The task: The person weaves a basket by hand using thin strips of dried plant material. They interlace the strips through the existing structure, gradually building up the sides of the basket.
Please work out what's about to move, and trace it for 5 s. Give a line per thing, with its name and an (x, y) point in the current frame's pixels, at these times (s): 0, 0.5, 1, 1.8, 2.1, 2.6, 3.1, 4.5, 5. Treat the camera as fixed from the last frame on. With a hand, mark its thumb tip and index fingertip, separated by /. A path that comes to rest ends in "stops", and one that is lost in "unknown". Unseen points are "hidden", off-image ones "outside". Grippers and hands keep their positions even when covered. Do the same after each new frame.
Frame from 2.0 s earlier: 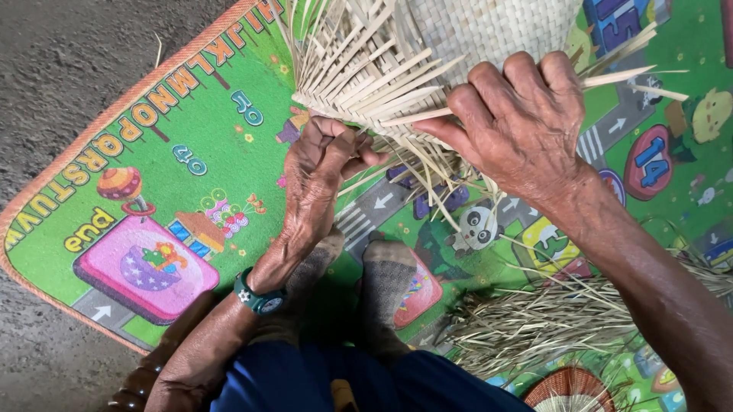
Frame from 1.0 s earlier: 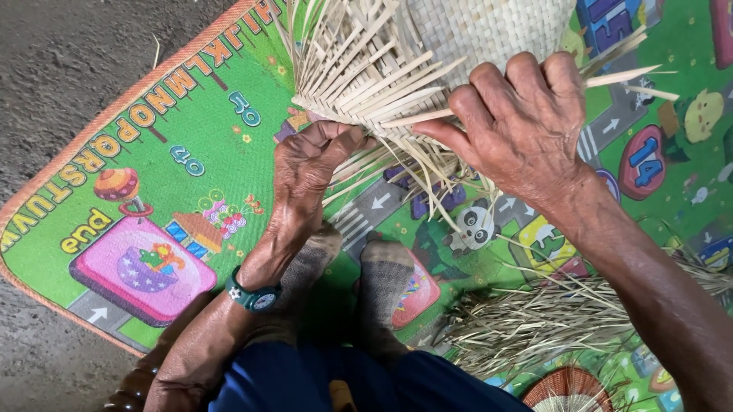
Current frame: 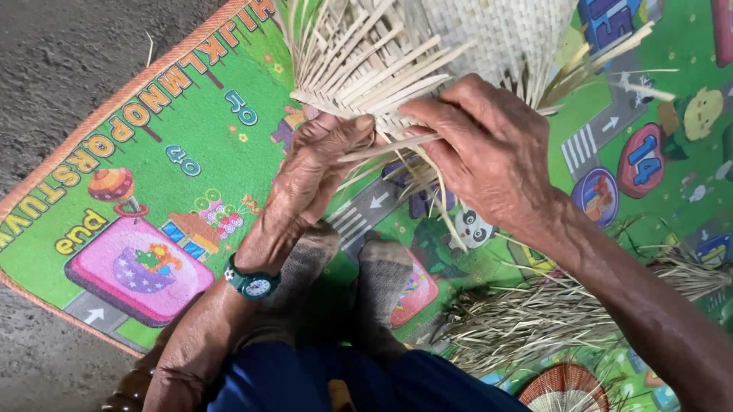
woven straw basket: (435, 57) (434, 56) (443, 64) (443, 61) (440, 64) (427, 69) (430, 62) (512, 18) (515, 34)
thin pointed bamboo weaving tool: (441, 135) (452, 136) (457, 148) (458, 120) (493, 104) (505, 68) (498, 57) outside (642, 34)
left hand: (367, 130)/(367, 123) (376, 136)/(381, 124) (394, 140)/(402, 109) (376, 134)/(393, 115) (380, 114)/(402, 129) (378, 126)/(386, 128) (397, 130)/(395, 119) (423, 114)/(453, 115) (390, 122)/(429, 127)
right hand: (411, 117)/(410, 108) (426, 120)/(426, 107) (418, 114)/(432, 126) (453, 109)/(465, 126) (506, 85)/(495, 72) (494, 80)/(504, 69) (470, 71)/(487, 91) (689, 11)/outside (626, 61)/(621, 59)

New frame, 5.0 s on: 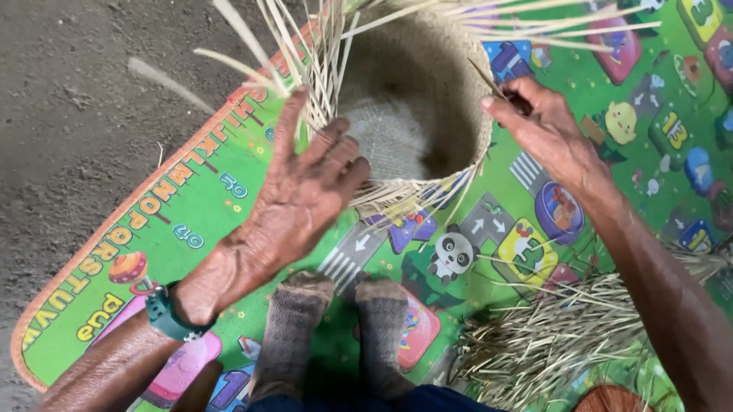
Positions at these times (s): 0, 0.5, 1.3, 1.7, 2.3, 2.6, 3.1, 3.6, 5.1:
woven straw basket: (403, 103) (419, 166) (448, 124) (406, 111) (389, 126) (387, 136) (379, 145) (371, 144) (347, 144)
thin pointed bamboo weaving tool: (495, 88) (505, 179) (437, 260) (410, 241) (423, 231) (393, 225) (382, 231) (384, 246) (371, 237)
left hand: (329, 173)/(355, 171) (339, 208)/(357, 199) (407, 190)/(402, 182) (409, 186)/(401, 189) (400, 195)/(404, 187) (402, 199)/(415, 193) (409, 214)/(412, 207) (384, 187)/(388, 190) (379, 191)/(375, 194)
right hand: (490, 106)/(491, 106) (491, 181)/(491, 188) (418, 264)/(402, 262) (406, 241)/(403, 222) (402, 228)/(396, 215) (403, 221)/(402, 212) (387, 218)/(391, 209) (398, 242)/(397, 235) (382, 217)/(376, 216)

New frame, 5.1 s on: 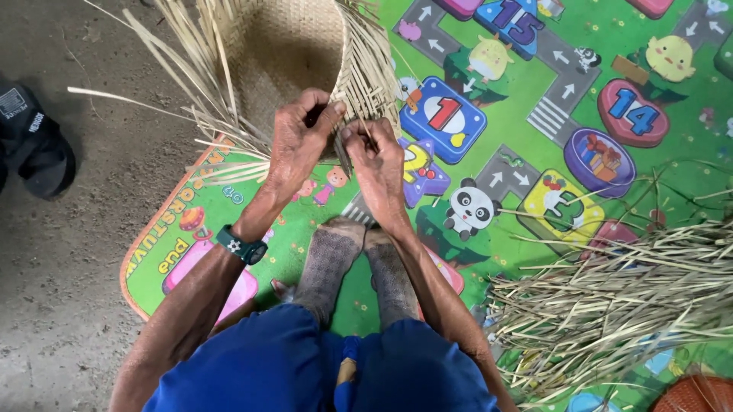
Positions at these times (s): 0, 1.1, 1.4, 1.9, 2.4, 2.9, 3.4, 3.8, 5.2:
woven straw basket: (304, 63) (307, 66) (320, 62) (368, 73) (360, 109) (360, 119) (367, 91) (387, 90) hidden
thin pointed bamboo weaving tool: (344, 152) (350, 150) (464, 123) (460, 124) (403, 40) (402, 42) (430, 37) (436, 63) (474, 157)
left hand: (341, 105)/(339, 110) (344, 91)/(335, 110) (365, 143)/(348, 103) (319, 130)/(333, 144) (322, 186)/(331, 188) (310, 202)/(324, 201) (295, 149)/(314, 141) (281, 96)/(323, 47) unknown
right hand: (349, 131)/(346, 133) (354, 148)/(359, 144) (441, 130)/(443, 131) (443, 129)/(441, 126) (398, 52)/(403, 29) (403, 47)/(410, 57) (446, 51)/(439, 38) (432, 69)/(456, 56) (470, 180)/(467, 165)

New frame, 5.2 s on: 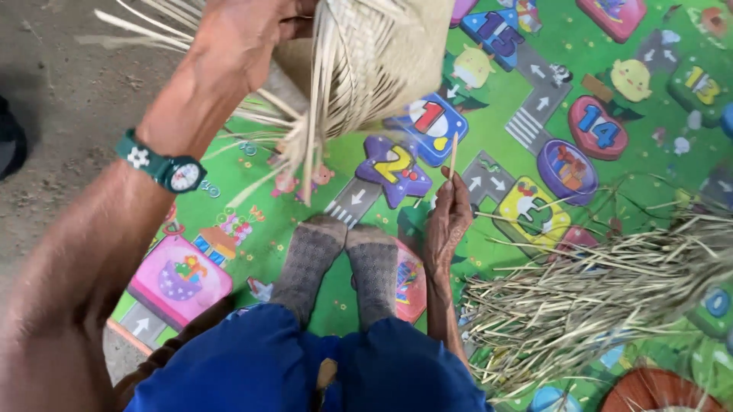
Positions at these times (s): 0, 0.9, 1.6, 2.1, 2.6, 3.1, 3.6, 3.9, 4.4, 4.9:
thin pointed bamboo weaving tool: (452, 166) (387, 168) (384, 170) (389, 170) (385, 170) (391, 169) (384, 172) (376, 159) stops
right hand: (449, 188)/(445, 173) (354, 162)/(319, 160) (369, 165)/(326, 160) (379, 163)/(340, 159) (375, 162)/(333, 159) (376, 171)/(337, 164) (364, 166)/(340, 163) (363, 156)/(333, 155) (365, 157)/(335, 152) (362, 151)/(336, 147)

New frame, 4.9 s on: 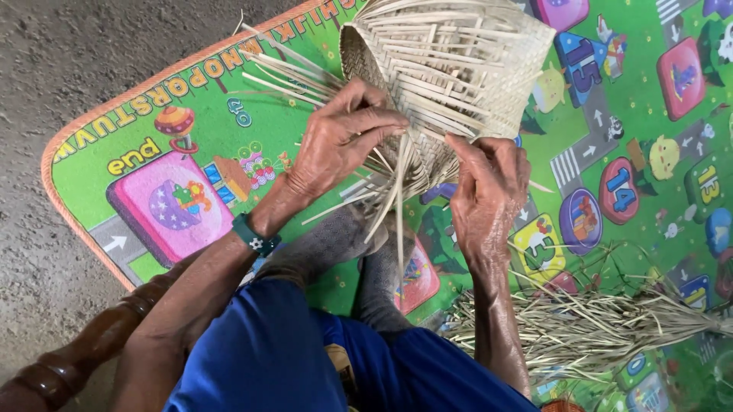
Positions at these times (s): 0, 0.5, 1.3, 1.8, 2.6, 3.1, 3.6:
woven straw basket: (444, 80) (447, 77) (438, 80) (431, 81) (429, 80) (430, 87) (428, 86)
thin pointed bamboo weaving tool: (487, 167) (488, 166) (494, 174) (487, 167) (466, 149) (469, 155) (478, 155)
left hand: (399, 131)/(407, 124) (425, 189)/(430, 178) (419, 173)/(422, 173) (408, 173)/(408, 177) (375, 109)/(371, 110) (379, 120)/(376, 125) (360, 123)/(351, 124)
right hand: (472, 153)/(449, 138) (468, 162)/(452, 136) (442, 175)/(436, 169) (433, 172)/(430, 163) (445, 141)/(432, 137) (429, 144)/(428, 147) (406, 140)/(448, 150)

